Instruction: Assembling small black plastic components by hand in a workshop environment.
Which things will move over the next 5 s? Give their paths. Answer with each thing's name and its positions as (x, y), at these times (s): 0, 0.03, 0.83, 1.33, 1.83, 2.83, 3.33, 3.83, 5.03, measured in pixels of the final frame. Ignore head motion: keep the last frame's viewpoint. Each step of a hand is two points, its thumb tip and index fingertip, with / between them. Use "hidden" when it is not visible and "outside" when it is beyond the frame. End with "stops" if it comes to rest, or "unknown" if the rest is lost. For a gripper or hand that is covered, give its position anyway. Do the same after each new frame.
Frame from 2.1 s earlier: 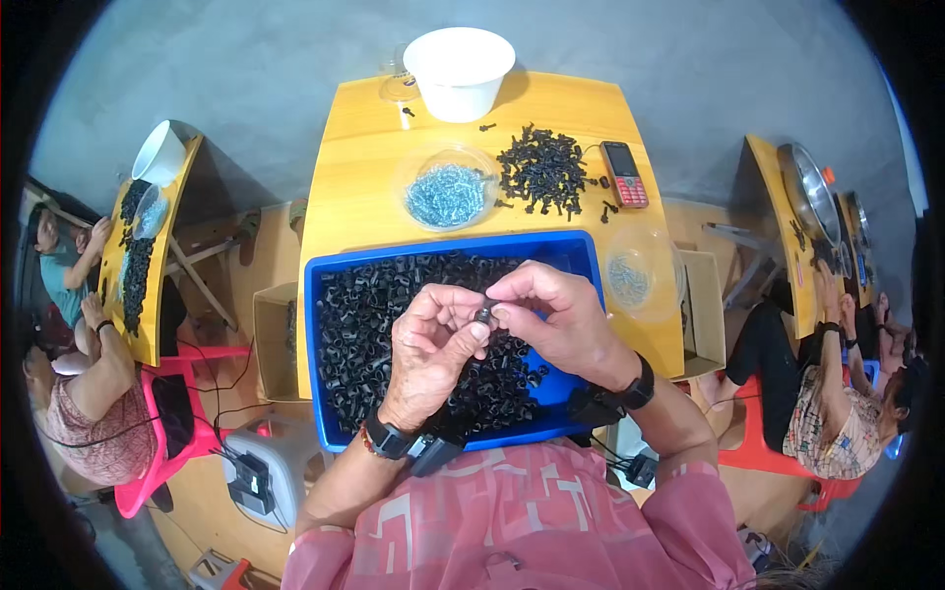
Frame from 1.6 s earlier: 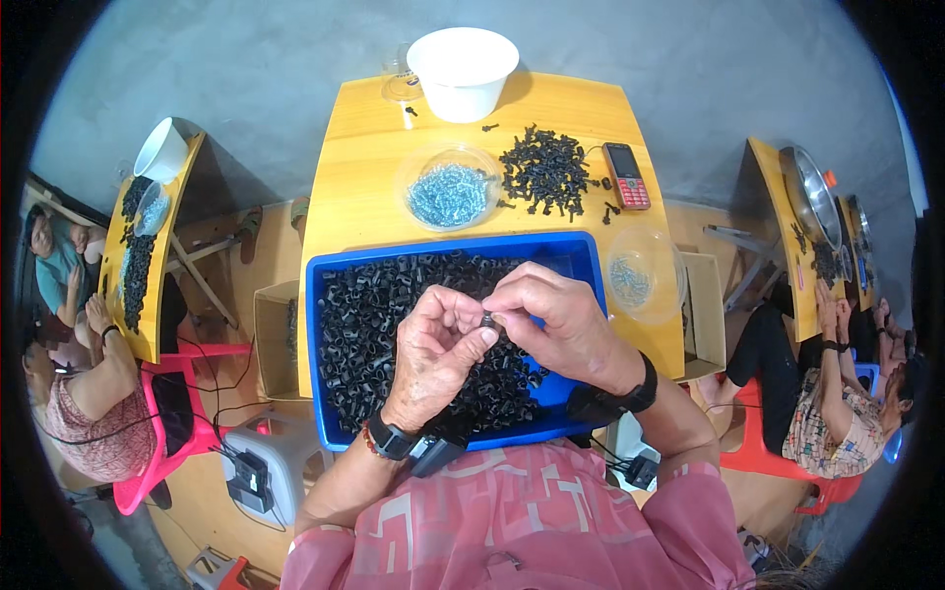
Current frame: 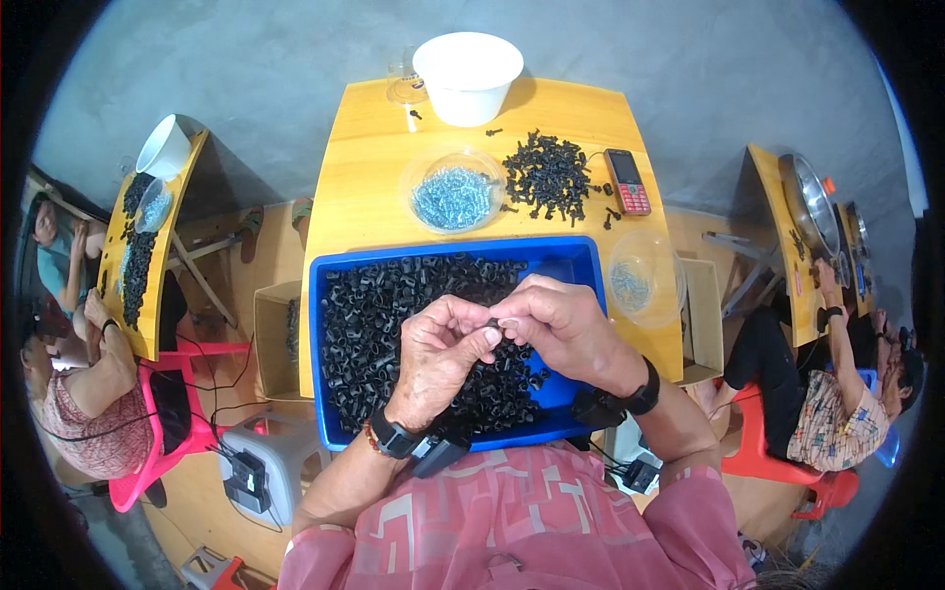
small black plastic clip piece: hidden hidden hidden hidden hidden hidden (503, 325) (527, 343) (506, 331)
left hand: (496, 332)/(489, 319) (496, 331)/(489, 318) (486, 325)/(486, 316) (491, 327)/(494, 321) (485, 318)/(488, 316) (238, 339)/(241, 332) (322, 325)/(331, 321) (514, 341)/(511, 329) (501, 332)/(501, 321)
right hand: (510, 324)/(499, 315) (510, 324)/(498, 314) (505, 336)/(489, 295) (500, 342)/(505, 310) (490, 337)/(484, 293) (527, 326)/(523, 315) (515, 335)/(505, 317) (559, 349)/(560, 332) (632, 273)/(631, 268)

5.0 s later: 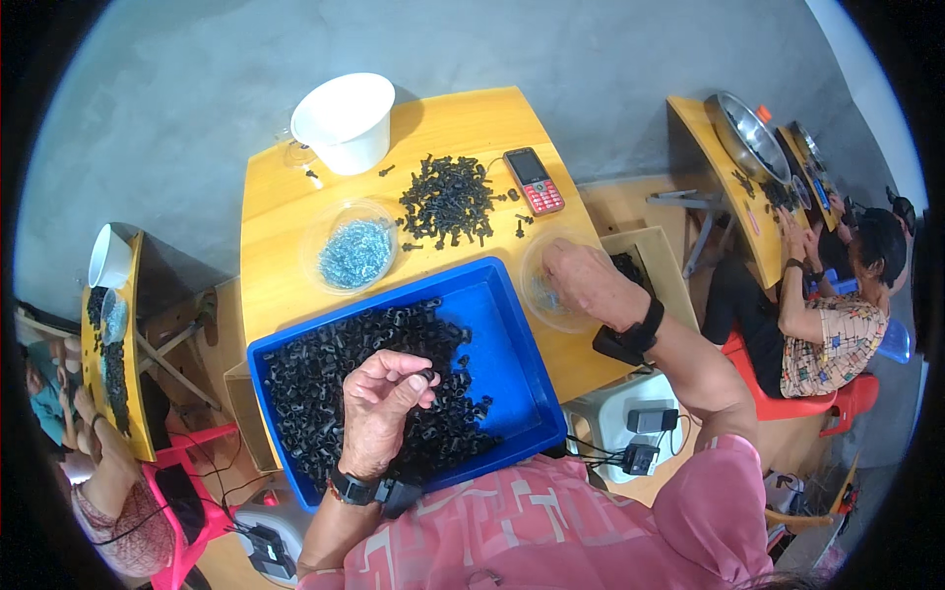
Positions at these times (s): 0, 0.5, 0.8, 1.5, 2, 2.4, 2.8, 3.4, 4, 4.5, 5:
small black plastic clip piece: (428, 375) (430, 375) (430, 375) (429, 373) (424, 370) (424, 368) (425, 367) (423, 366) (404, 358) (410, 361) (418, 363)
small metal spring: hidden hidden (558, 273) (516, 308) (441, 344) (440, 343) (432, 353) hidden hidden hidden hidden
right hand: (559, 273)/(557, 268) (563, 280)/(554, 269) (563, 280)/(556, 271) (524, 307)/(512, 293) (452, 339)/(438, 331) (452, 340)/(440, 335) (444, 350)/(433, 340) (437, 367)/(424, 357) (463, 343)/(451, 331) (478, 368)/(470, 362) (427, 354)/(416, 340)

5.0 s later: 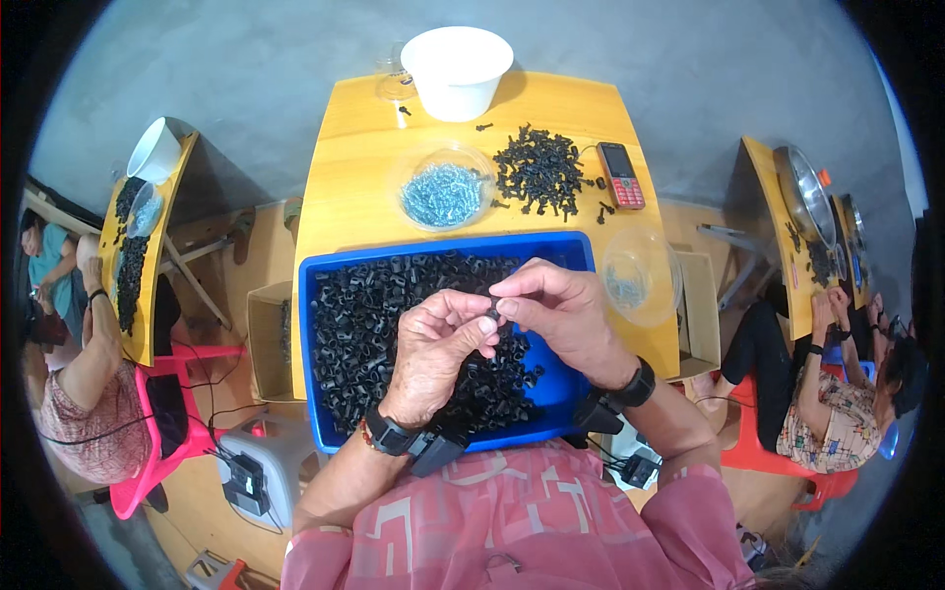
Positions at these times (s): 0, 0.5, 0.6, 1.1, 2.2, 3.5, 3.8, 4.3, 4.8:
small black plastic clip piece: hidden hidden hidden hidden hidden (517, 321) (484, 347) (496, 325) (494, 322)
left hand: (489, 321)/(486, 304) (490, 320)/(485, 306) (490, 321)/(485, 307) (484, 317)/(486, 308) (491, 321)/(489, 319) (250, 323)/(234, 301) (453, 364)/(449, 335) (503, 337)/(497, 323) (500, 330)/(490, 316)
right hand: (506, 308)/(500, 291) (503, 314)/(501, 301) (503, 315)/(500, 302) (505, 327)/(496, 301) (498, 335)/(491, 297) (522, 336)/(515, 314) (495, 358)/(481, 346) (590, 315)/(582, 303) (636, 280)/(633, 275)

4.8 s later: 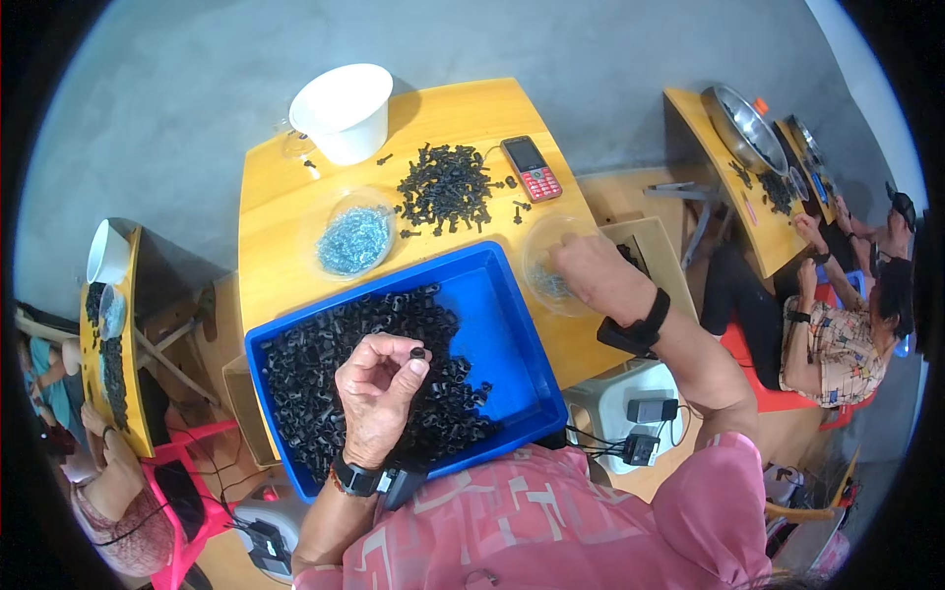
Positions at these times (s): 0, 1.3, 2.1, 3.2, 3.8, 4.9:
small black plastic clip piece: (419, 354) (430, 353) (426, 354) (424, 353) (385, 335) (394, 334)
left hand: (426, 360)/(414, 349) (433, 363)/(429, 347) (431, 361)/(428, 349) (424, 359)/(419, 346) (388, 342)/(384, 331) (396, 341)/(392, 327)
right hand: (571, 269)/(566, 266) (450, 334)/(441, 323) (437, 355)/(430, 347) (441, 351)/(417, 345) (461, 339)/(452, 333) (478, 367)/(462, 363)

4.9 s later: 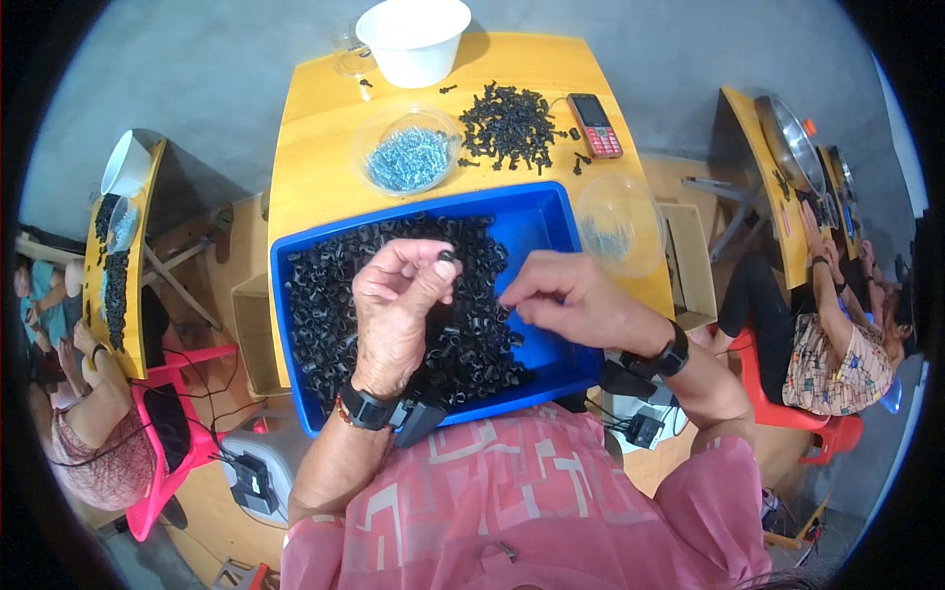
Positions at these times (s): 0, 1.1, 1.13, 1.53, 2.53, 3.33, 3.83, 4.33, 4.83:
small black plastic clip piece: (446, 257) (472, 281) (472, 281) (477, 276) (478, 284) (305, 259) hidden hidden hidden
left hand: (448, 264)/(445, 250) (478, 288)/(473, 280) (478, 287)/(473, 280) (472, 286)/(468, 281) (480, 292)/(478, 294) (300, 273)/(294, 260) (219, 321)/(226, 315) (372, 304)/(367, 278) (484, 293)/(469, 284)
right hand: (526, 307)/(511, 300) (492, 285)/(471, 269) (494, 289)/(471, 272) (500, 292)/(481, 252) (488, 309)/(486, 278) (519, 304)/(517, 292) (511, 326)/(519, 318) (480, 295)/(481, 291) (596, 224)/(592, 224)

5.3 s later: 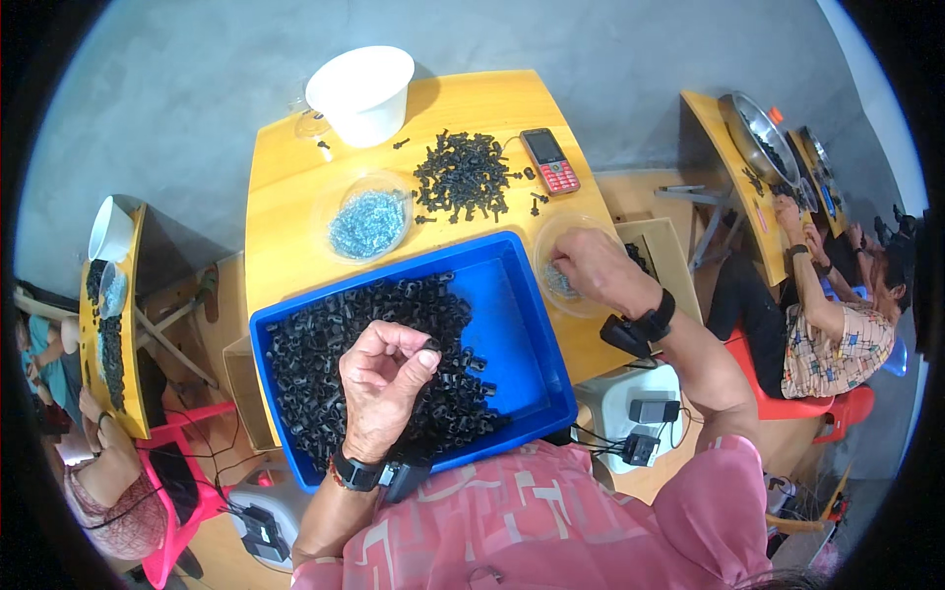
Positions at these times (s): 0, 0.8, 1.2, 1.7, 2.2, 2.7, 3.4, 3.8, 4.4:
small black plastic clip piece: (433, 347) (440, 346) (443, 345) (444, 343) (444, 349) (404, 328) (390, 323) (419, 333) (428, 337)
small metal spring: hidden (521, 285) (450, 333) (443, 339) hidden hidden hidden hidden hidden
small black plastic clip piece: hidden hidden hidden hidden hidden hidden hidden (464, 359) (437, 331)
left hand: (434, 352)/(420, 344) (441, 354)/(434, 339) (442, 354)/(439, 338) (442, 351)/(439, 338) (443, 354)/(441, 344) (406, 334)/(401, 323) (392, 331)/(386, 319) (419, 339)/(414, 327) (429, 342)/(426, 331)
right hand: (564, 261)/(562, 259) (532, 285)/(529, 278) (468, 331)/(467, 321) (460, 342)/(452, 336) (465, 353)/(451, 345) (491, 356)/(483, 349) (490, 383)/(491, 375) (478, 361)/(462, 356) (443, 338)/(441, 325)

